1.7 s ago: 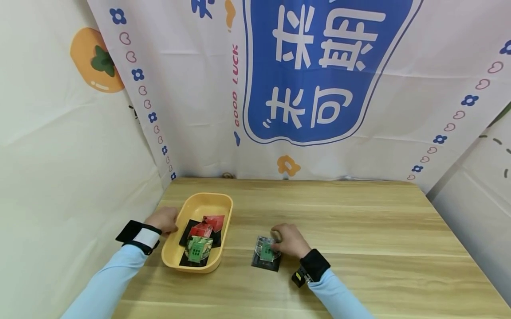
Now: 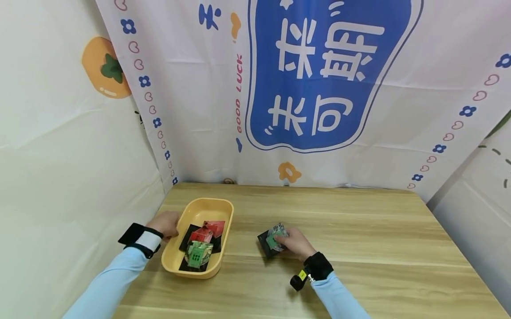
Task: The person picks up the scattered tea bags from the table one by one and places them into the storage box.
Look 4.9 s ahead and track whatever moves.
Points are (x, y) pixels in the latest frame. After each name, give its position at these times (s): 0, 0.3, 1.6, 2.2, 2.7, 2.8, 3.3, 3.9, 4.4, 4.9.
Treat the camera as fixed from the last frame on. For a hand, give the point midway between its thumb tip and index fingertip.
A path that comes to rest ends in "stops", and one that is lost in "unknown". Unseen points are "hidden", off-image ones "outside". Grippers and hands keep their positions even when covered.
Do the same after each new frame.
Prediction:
green and black tea bag packet: (272, 240) (273, 237) (258, 226) (250, 226) (243, 224) (241, 224) (234, 224) (224, 225) (219, 227) (216, 228)
right hand: (268, 238) (268, 235) (254, 226) (247, 225) (239, 222) (238, 222) (230, 221) (220, 223) (215, 225) (211, 227)

